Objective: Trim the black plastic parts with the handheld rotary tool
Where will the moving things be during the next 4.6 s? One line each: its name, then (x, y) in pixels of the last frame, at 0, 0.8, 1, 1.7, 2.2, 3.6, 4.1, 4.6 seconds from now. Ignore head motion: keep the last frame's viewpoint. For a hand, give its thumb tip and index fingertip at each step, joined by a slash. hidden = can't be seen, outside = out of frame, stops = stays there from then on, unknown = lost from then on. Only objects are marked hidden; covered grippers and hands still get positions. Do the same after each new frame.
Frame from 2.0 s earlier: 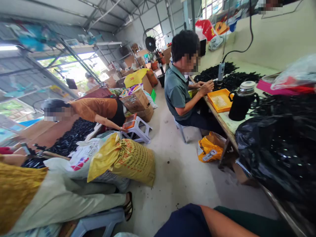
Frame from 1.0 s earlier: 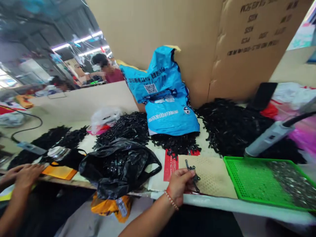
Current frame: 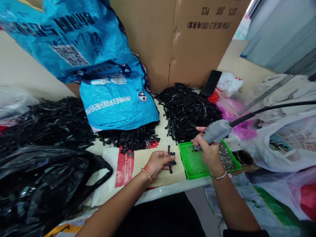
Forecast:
grey corded rotary tool: (213, 134) (209, 140) (208, 140) (210, 141) (205, 136) (202, 136) (202, 137) (199, 138)
right hand: (197, 136)/(197, 129) (195, 140)/(193, 139) (194, 140)/(193, 139) (196, 140)/(195, 137) (190, 136)/(187, 134) (187, 137)/(184, 136) (187, 138)/(184, 136) (183, 139)/(181, 138)

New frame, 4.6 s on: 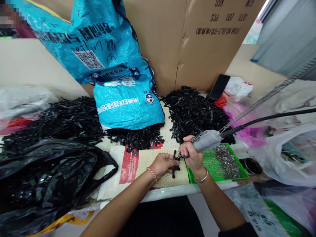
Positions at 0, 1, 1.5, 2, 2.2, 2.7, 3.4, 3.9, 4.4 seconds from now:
grey corded rotary tool: (203, 142) (219, 142) (215, 144) (213, 144) (212, 145) (214, 149) (205, 147) stops
right hand: (188, 142)/(186, 141) (204, 140)/(203, 139) (200, 143)/(199, 142) (198, 144)/(198, 143) (197, 145)/(197, 144) (198, 149)/(193, 148) (189, 149)/(186, 147) stops

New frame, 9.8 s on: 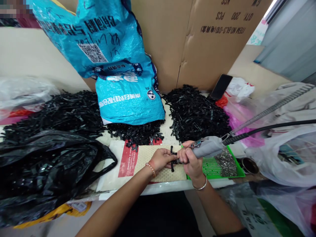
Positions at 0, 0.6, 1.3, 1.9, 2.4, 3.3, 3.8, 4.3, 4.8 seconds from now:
grey corded rotary tool: (204, 147) (207, 147) (204, 148) (197, 146) (222, 142) (213, 143) (212, 143) (212, 144) (212, 139)
left hand: (181, 155)/(173, 158) (181, 155)/(173, 158) (182, 155)/(174, 158) (179, 156)/(173, 158) (181, 157)/(175, 158) (175, 162)/(176, 158) stops
right hand: (187, 148)/(185, 147) (188, 147)/(186, 146) (186, 149)/(184, 147) (181, 150)/(179, 150) (199, 143)/(196, 140) (198, 142)/(197, 141) (198, 142)/(197, 141) (197, 144)/(197, 144) (196, 139)/(191, 137)

